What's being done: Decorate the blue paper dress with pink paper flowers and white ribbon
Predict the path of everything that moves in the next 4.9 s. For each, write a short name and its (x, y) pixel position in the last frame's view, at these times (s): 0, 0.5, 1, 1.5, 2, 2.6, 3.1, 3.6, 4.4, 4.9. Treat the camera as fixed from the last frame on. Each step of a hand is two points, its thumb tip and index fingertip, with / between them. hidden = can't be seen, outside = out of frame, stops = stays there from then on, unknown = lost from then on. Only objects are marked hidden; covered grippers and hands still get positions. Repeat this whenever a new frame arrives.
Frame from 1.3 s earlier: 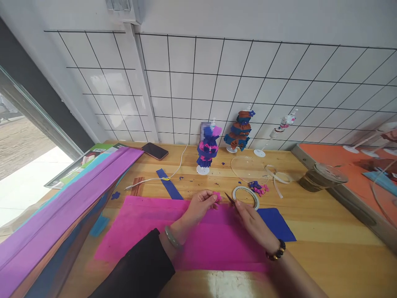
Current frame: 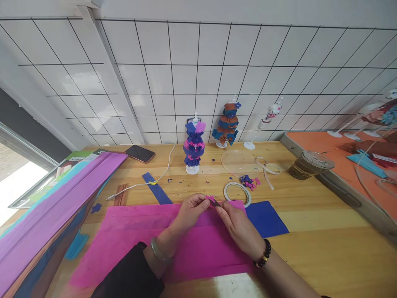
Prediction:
right hand: (219, 208)/(215, 214) (219, 208)/(217, 217) (219, 208)/(218, 217) (219, 209)/(221, 219) stops

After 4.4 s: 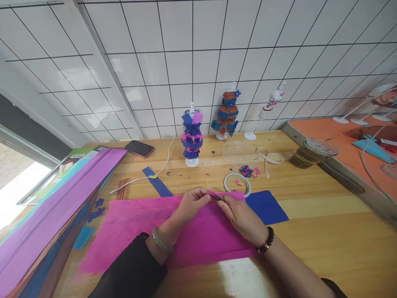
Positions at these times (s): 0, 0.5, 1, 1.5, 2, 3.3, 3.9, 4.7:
small pink paper flower: (211, 194) (211, 194) (213, 197) stops
yellow and black thread snips: (218, 198) (218, 198) (228, 197) (229, 199) (229, 196) (276, 196) stops
left hand: (213, 196)/(214, 197) (213, 196)/(214, 198) (215, 198)/(212, 202) (216, 201)/(213, 206) (216, 199)/(212, 204) (213, 198)/(215, 204) (214, 197)/(213, 202) (182, 194)/(180, 191)
right hand: (219, 202)/(220, 209) (219, 201)/(221, 210) (220, 199)/(218, 201) (219, 201)/(218, 209) (223, 198)/(221, 205) (218, 196)/(218, 188) (222, 192)/(222, 187) (216, 196)/(217, 190)

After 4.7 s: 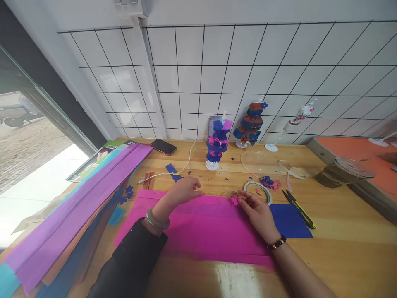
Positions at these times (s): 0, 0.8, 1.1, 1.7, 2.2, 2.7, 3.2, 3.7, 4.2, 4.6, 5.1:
small pink paper flower: (234, 200) (194, 191) (194, 195) (194, 194) (194, 193) (192, 193) (191, 192) (193, 194) (194, 197) hidden hidden
left hand: (204, 192)/(202, 190) (184, 204)/(188, 204) (187, 196)/(186, 200) (192, 193)/(193, 196) (191, 193)/(190, 197) (190, 191)/(191, 195) (189, 191)/(189, 195) (189, 192)/(190, 195) (192, 196)/(191, 199) (188, 195)/(188, 197) (188, 186)/(189, 187)
right hand: (238, 198)/(237, 193) (195, 189)/(194, 185) (195, 193)/(192, 189) (195, 190)/(193, 186) (199, 183)/(201, 185) (197, 187)/(196, 184) (194, 195)/(194, 197) (197, 191)/(194, 194) (195, 194)/(191, 190) (194, 198)/(191, 201) (211, 179)/(210, 178)

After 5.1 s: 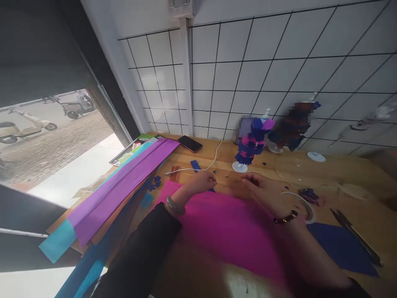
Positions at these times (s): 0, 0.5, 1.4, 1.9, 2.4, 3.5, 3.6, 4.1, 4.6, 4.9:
white tape roll: (298, 207) (298, 207) (298, 200) (298, 200) (302, 201) (298, 200) (296, 200) (289, 199) (289, 194) (290, 194)
short white tape strip: hidden hidden hidden (271, 199) (275, 203) (270, 212) (267, 210) (268, 208) stops
left hand: (215, 183)/(215, 185) (226, 188)/(227, 190) (255, 197)/(253, 195) (257, 196)/(256, 197) (271, 208)/(271, 210) (281, 206)/(276, 207) (278, 204)/(273, 205) (277, 202)/(274, 208) (278, 207)/(276, 205) (279, 207)/(277, 207)
right hand: (242, 180)/(239, 179) (298, 199)/(295, 199) (276, 202)/(278, 200) (278, 203)/(278, 199) (279, 202)/(282, 205) (274, 207)/(276, 198) (279, 206)/(278, 199) (283, 206)/(280, 208) (287, 205)/(285, 198) (284, 209)/(280, 199)

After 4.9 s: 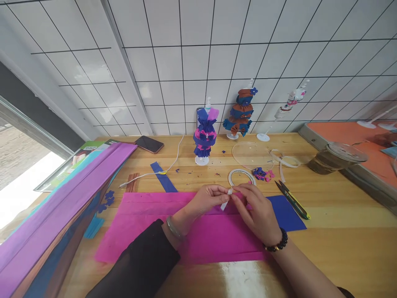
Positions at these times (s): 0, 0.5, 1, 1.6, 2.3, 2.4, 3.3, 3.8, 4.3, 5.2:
yellow and black thread snips: (292, 199) (292, 199) (292, 199) (292, 199) (292, 199) (292, 199) (287, 182) (245, 195) (240, 200) (240, 201)
short white tape strip: (226, 200) (227, 202) (227, 201) (228, 201) (227, 202) (227, 203) (226, 205) (227, 207) (228, 213) (229, 214)
left hand: (231, 198)/(231, 196) (233, 201)/(235, 197) (233, 199)/(232, 196) (230, 197)/(229, 192) (230, 199)/(230, 196) (230, 199)/(230, 196) (231, 200)/(228, 191) (233, 204)/(230, 192) (236, 212)/(237, 198) (237, 214)/(238, 199)
right hand: (237, 197)/(233, 188) (236, 197)/(232, 195) (238, 192)/(234, 195) (235, 195)/(232, 202) (237, 200)/(228, 193) (238, 201)/(228, 193) (290, 186)/(288, 186) (246, 201)/(237, 198) (243, 204)/(238, 209) (242, 206)/(235, 196)

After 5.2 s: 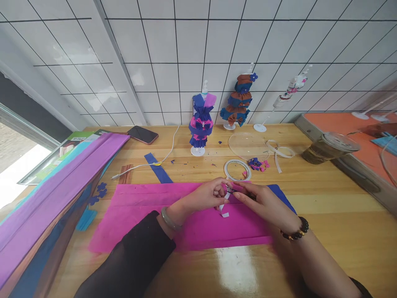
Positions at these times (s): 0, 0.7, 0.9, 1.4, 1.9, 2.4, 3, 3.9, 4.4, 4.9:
yellow and black thread snips: (234, 190) (281, 179) (281, 181) (291, 189) stops
short white tape strip: (223, 203) (223, 200) (226, 194) hidden hidden hidden hidden hidden hidden hidden
left hand: (231, 203)/(233, 188) (230, 200)/(224, 168) (228, 192)/(219, 164) (224, 189)/(232, 184) (225, 191)/(232, 187) (226, 192)/(234, 189) (221, 185)/(230, 184) (224, 185)/(231, 185) (223, 183)/(230, 182) (224, 186)/(232, 183)
right hand: (237, 195)/(230, 186) (273, 181)/(277, 180) (275, 181)/(281, 180) (235, 191)/(233, 180) (235, 192)/(229, 186) (238, 192)/(230, 186) (234, 192)/(226, 179) (234, 194)/(224, 181) (234, 193)/(226, 179) (235, 192)/(228, 179)

